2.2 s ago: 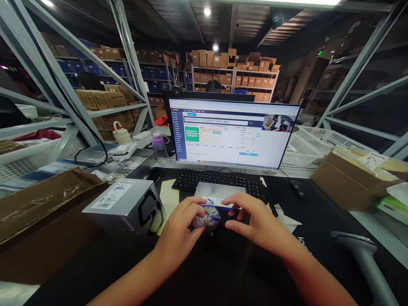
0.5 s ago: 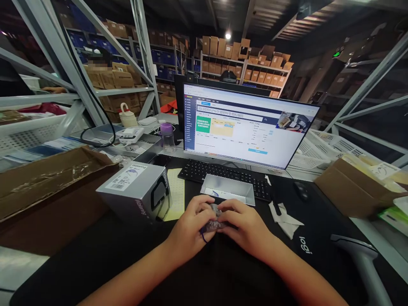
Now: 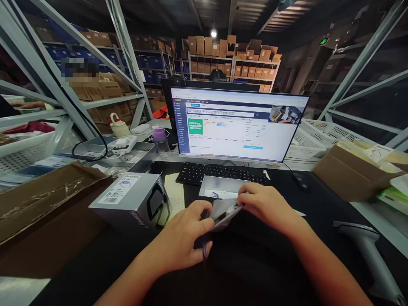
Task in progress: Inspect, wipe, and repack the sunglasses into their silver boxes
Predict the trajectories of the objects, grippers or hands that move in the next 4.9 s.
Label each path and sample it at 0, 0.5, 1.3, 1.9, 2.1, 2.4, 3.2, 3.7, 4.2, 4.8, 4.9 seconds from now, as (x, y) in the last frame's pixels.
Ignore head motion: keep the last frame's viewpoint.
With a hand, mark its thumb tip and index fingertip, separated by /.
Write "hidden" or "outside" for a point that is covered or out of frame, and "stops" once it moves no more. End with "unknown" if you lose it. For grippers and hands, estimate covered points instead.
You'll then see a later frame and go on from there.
gray drawstring pouch: (223, 213) (220, 218) (211, 208) (211, 212) (209, 210) (208, 210) (216, 195) (204, 192) (215, 218) (207, 229) (207, 229)
mirrored sunglasses: hidden hidden hidden hidden hidden hidden hidden (268, 179) (234, 189) (230, 184) (230, 184)
left hand: (202, 243)/(208, 237) (218, 243)/(205, 189) (211, 218)/(200, 200) (214, 222)/(201, 202) (208, 219)/(198, 200) (208, 220)/(198, 199) (195, 195)/(199, 195) (183, 191)/(182, 196) (212, 219)/(201, 184) (227, 192)/(216, 197) (222, 190)/(213, 194)
right hand: (239, 205)/(236, 207) (243, 206)/(242, 217) (232, 211)/(230, 211) (239, 216)/(238, 223) (236, 214)/(233, 218) (239, 209)/(231, 206) (240, 200)/(236, 200) (294, 172)/(294, 166) (254, 185)/(254, 182) (264, 186)/(261, 200) (264, 193)/(260, 203)

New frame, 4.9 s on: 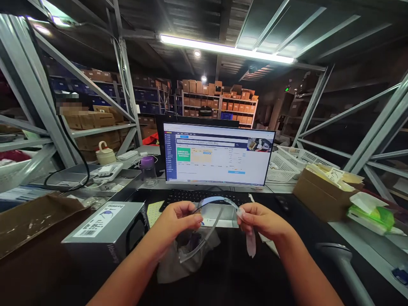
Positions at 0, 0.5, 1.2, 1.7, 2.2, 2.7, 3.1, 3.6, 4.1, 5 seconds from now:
mirrored sunglasses: (212, 208) (162, 194) (181, 200) (188, 198) (200, 214) (212, 211) (219, 216) (220, 220) (204, 211) (204, 212)
light gray cleaning cloth: (268, 243) (268, 243) (268, 243) (268, 243) (268, 243) (268, 243) (268, 243) (268, 243) (268, 243) (265, 211)
small translucent plastic sleeve: (251, 240) (240, 245) hidden hidden hidden hidden hidden hidden hidden hidden
left hand: (204, 214)/(196, 219) (163, 190)/(160, 196) (185, 201)/(180, 202) (189, 202)/(183, 202) (197, 201)/(200, 207) (190, 200)/(204, 201) (205, 234)/(206, 215) (205, 229)/(215, 212) (198, 220)/(203, 205) (195, 222)/(204, 204)
right hand: (241, 215)/(240, 226) (223, 235)/(223, 228) (209, 276)/(210, 263) (218, 246)/(229, 251) (226, 243)/(210, 231) (236, 213)/(227, 211) (252, 203)/(240, 199) (245, 209)/(234, 206) (274, 217)/(277, 217) (267, 194)/(272, 200)

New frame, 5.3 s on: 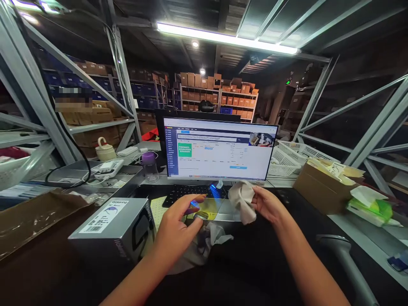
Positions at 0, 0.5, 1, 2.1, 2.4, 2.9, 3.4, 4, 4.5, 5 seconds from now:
mirrored sunglasses: (205, 206) (209, 205) (210, 203) (223, 215) (229, 216) (226, 216) (216, 214) (216, 229) (210, 228) (212, 236)
light gray cleaning cloth: (243, 201) (239, 208) (220, 221) (228, 228) (245, 216) (239, 233) (247, 201) (224, 221) (218, 241) (229, 255)
left hand: (196, 216)/(205, 198) (199, 216)/(206, 199) (201, 216)/(207, 200) (215, 226)/(221, 207) (215, 228)/(226, 210) (213, 228)/(224, 208) (205, 225)/(219, 204) (204, 230)/(222, 212) (198, 224)/(210, 214) (204, 232)/(214, 223)
right hand: (251, 187)/(250, 190) (247, 191)/(239, 194) (240, 208)/(229, 206) (223, 226)/(240, 225) (240, 205)/(253, 208) (234, 219)/(250, 217) (249, 213)/(247, 211) (233, 222)/(232, 212) (232, 230)/(242, 238) (234, 250)/(253, 255)

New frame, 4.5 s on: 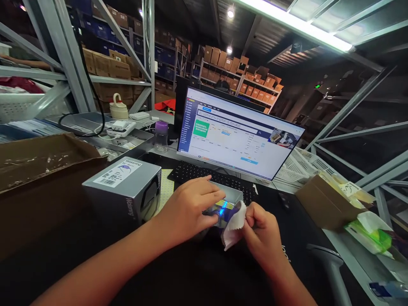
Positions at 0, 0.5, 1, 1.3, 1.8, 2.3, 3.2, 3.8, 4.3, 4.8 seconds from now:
mirrored sunglasses: (222, 212) (224, 220) (228, 216) (225, 220) (224, 221) (223, 226) (224, 229) (230, 221) (232, 198) (236, 199)
light gray cleaning cloth: (234, 227) (242, 243) (227, 229) (246, 234) (238, 235) (236, 232) (228, 239) (233, 225) stops
left hand: (212, 205)/(226, 199) (218, 214)/(231, 208) (221, 212)/(231, 209) (215, 209)/(229, 203) (218, 212)/(231, 208) (217, 215)/(232, 214) (223, 215)/(233, 212) (222, 213)/(235, 207) (214, 219)/(228, 192) (216, 211)/(232, 199)
right hand: (242, 220)/(254, 231) (243, 239)/(264, 249) (237, 232)/(244, 241) (252, 231)/(263, 239) (237, 233)/(248, 238) (241, 224)/(236, 219) (226, 232)/(223, 241) (222, 227)/(221, 230) (239, 209)/(230, 201) (232, 220)/(232, 229)

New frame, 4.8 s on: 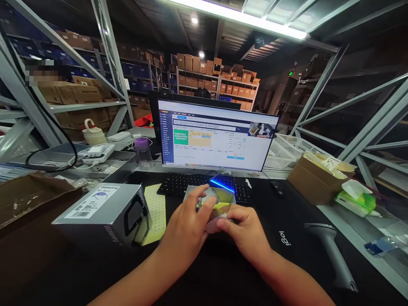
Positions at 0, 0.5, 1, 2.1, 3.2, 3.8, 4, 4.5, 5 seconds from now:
mirrored sunglasses: (217, 200) (219, 199) (223, 197) (221, 195) (218, 194) (225, 200) (210, 202) (211, 205) (215, 195)
light gray cleaning cloth: (214, 225) (222, 219) (220, 229) (229, 214) (220, 218) (233, 177) (222, 190) (218, 184) (236, 211)
left hand: (202, 216)/(214, 200) (194, 216)/(215, 199) (203, 216)/(214, 201) (198, 211)/(213, 201) (197, 206)/(206, 199) (214, 213)/(215, 207) (210, 209)/(208, 204) (212, 209)/(209, 205) (216, 209)/(208, 200)
right hand: (213, 222)/(216, 231) (227, 206)/(225, 213) (224, 213)/(223, 237) (226, 209)/(224, 198) (216, 218)/(214, 218) (240, 205)/(231, 187) (224, 221)/(212, 197) (225, 215)/(209, 201) (240, 185)/(235, 181)

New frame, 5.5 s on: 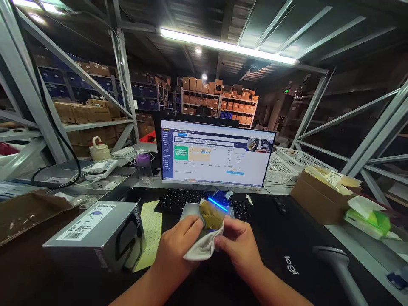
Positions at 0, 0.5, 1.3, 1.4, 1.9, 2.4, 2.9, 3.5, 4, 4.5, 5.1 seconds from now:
mirrored sunglasses: (212, 214) (216, 223) (222, 229) (224, 228) (224, 226) (225, 224) (225, 224) (217, 219) (217, 216) (213, 222) (214, 224)
light gray cleaning cloth: (205, 244) (218, 248) (226, 260) (227, 259) (229, 250) (230, 243) (237, 228) (231, 241) (247, 226) (217, 251) (211, 249)
left hand: (206, 237)/(205, 225) (216, 241)/(209, 232) (216, 248)/(214, 242) (217, 250)/(214, 242) (215, 246)/(214, 241) (214, 244)/(213, 237) (212, 239)/(211, 236) (211, 236)/(206, 232) (208, 237)/(204, 237) (208, 238)/(205, 225) (196, 243)/(207, 223)
right hand: (212, 242)/(209, 227) (217, 234)/(213, 220) (217, 237)/(221, 226) (217, 242)/(222, 225) (219, 233)/(223, 218) (221, 227)/(225, 214) (237, 215)/(231, 206) (227, 226)/(224, 219) (233, 219)/(228, 215) (223, 234)/(218, 238) (202, 242)/(204, 248)

